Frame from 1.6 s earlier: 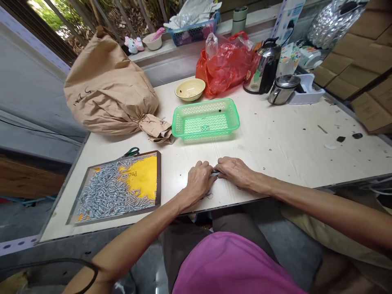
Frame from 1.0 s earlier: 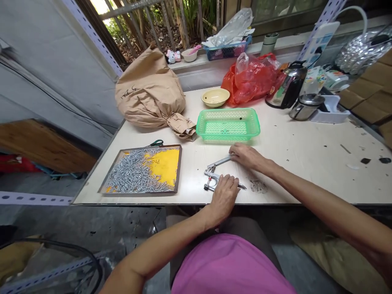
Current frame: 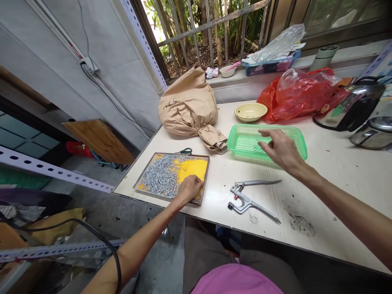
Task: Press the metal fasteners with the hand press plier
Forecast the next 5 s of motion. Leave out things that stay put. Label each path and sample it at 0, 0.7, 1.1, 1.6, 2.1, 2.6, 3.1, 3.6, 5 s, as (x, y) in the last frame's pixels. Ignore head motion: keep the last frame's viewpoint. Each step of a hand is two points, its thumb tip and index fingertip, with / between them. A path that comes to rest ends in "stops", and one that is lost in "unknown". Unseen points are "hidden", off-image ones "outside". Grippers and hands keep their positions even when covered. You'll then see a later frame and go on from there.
silver hand press plier: (246, 199) (244, 193) (243, 192) (244, 191) (244, 190) (244, 192) (254, 193) (259, 193) (243, 198)
left hand: (201, 182)/(201, 184) (199, 179)/(201, 182) (239, 194)/(232, 197) (240, 196)/(232, 200) (240, 199)/(230, 200) (241, 200)/(229, 202) (253, 201)/(255, 186) (258, 196)/(255, 192) (201, 172)/(202, 175)
right hand: (259, 142)/(257, 133) (258, 202)/(253, 201) (258, 199)/(254, 198) (257, 198)/(254, 196) (257, 198)/(254, 195) (256, 202)/(255, 176) (259, 202)/(259, 185) (262, 195)/(261, 193) (234, 168)/(230, 169)

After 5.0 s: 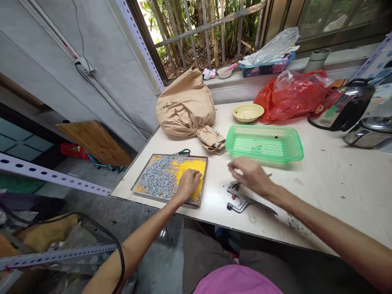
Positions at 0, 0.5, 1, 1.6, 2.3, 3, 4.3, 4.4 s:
left hand: (200, 173)/(201, 176) (200, 173)/(201, 174) (238, 193)/(232, 198) (236, 198)/(230, 200) (235, 200)/(230, 201) (231, 195)/(228, 195) (239, 199)/(230, 202) (239, 201)/(230, 202)
right hand: (233, 169)/(230, 169) (249, 186)/(246, 183) (258, 199)/(255, 200) stops

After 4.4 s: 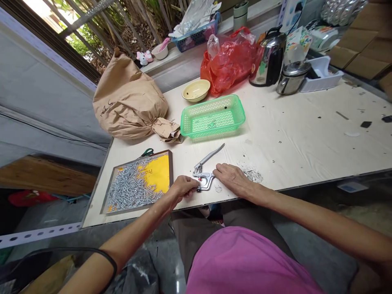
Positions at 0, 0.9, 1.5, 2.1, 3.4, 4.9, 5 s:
silver hand press plier: (205, 174) (206, 175) (206, 176) (215, 171) (208, 174) (210, 179) (210, 179)
yellow-lined tray of metal fasteners: (138, 182) (138, 182) (138, 182) (138, 182) (138, 182) (146, 191) (149, 191)
left hand: (203, 183)/(196, 188) (203, 184)/(196, 190) (201, 184)/(195, 193) (215, 179)/(215, 166) (227, 203)/(233, 197) (102, 206)/(109, 197) (103, 207)/(110, 199)
right hand: (220, 175)/(218, 177) (217, 179)/(213, 161) (217, 178)/(212, 159) (221, 178)/(218, 165) (196, 184)/(198, 184) (174, 187)/(173, 177) (174, 187)/(173, 177)

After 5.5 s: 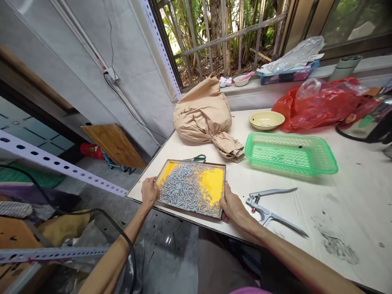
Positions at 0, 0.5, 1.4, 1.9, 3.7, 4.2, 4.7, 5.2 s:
left hand: (154, 182)/(157, 177) (204, 171)/(195, 162) (198, 183)/(198, 170) (193, 178)/(193, 168) (204, 188)/(201, 185) (212, 189)/(209, 186) (200, 185)/(200, 182) (211, 196)/(206, 192)
right hand: (222, 200)/(221, 186) (222, 200)/(222, 186) (223, 199)/(222, 187) (223, 200)/(223, 187) (216, 196)/(215, 198) (205, 182)/(209, 189) (209, 194)/(209, 191) (209, 190)/(209, 192)

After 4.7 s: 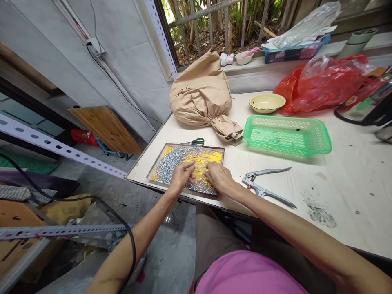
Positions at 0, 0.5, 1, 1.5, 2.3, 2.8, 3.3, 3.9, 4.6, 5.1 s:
small metal fastener: hidden hidden hidden hidden hidden hidden hidden (215, 168) (249, 184) (250, 187)
left hand: (198, 166)/(197, 164) (208, 175)/(203, 173) (207, 172)/(201, 175) (196, 174)/(197, 171) (197, 172)/(199, 174) (199, 170)/(199, 169) (197, 169)/(197, 159) (217, 171)/(217, 172) (252, 183)/(245, 187) (256, 189)/(246, 191)
right hand: (206, 174)/(206, 172) (206, 170)/(206, 173) (201, 167)/(201, 173) (206, 176)/(206, 179) (210, 171)/(209, 175) (210, 174)/(208, 172) unknown

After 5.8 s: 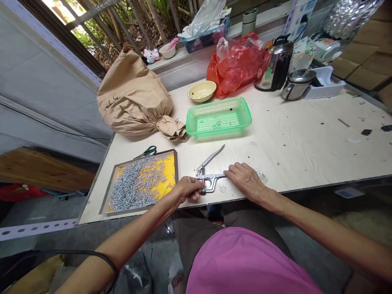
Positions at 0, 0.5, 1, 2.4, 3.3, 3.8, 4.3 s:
silver hand press plier: (211, 176) (211, 176) (211, 177) (221, 169) (210, 174) (216, 168) (219, 168)
small metal fastener: hidden hidden hidden hidden hidden (198, 172) (214, 173)
left hand: (209, 185)/(202, 190) (208, 187)/(204, 191) (208, 188)/(203, 192) (223, 174)/(222, 170) (172, 167)/(174, 172) (197, 172)/(196, 171) (215, 172)/(211, 177)
right hand: (232, 175)/(230, 178) (232, 177)/(230, 179) (226, 182)/(215, 158) (228, 175)/(229, 167) (228, 159)/(226, 160) (230, 164)/(231, 168) (234, 165)/(233, 168)

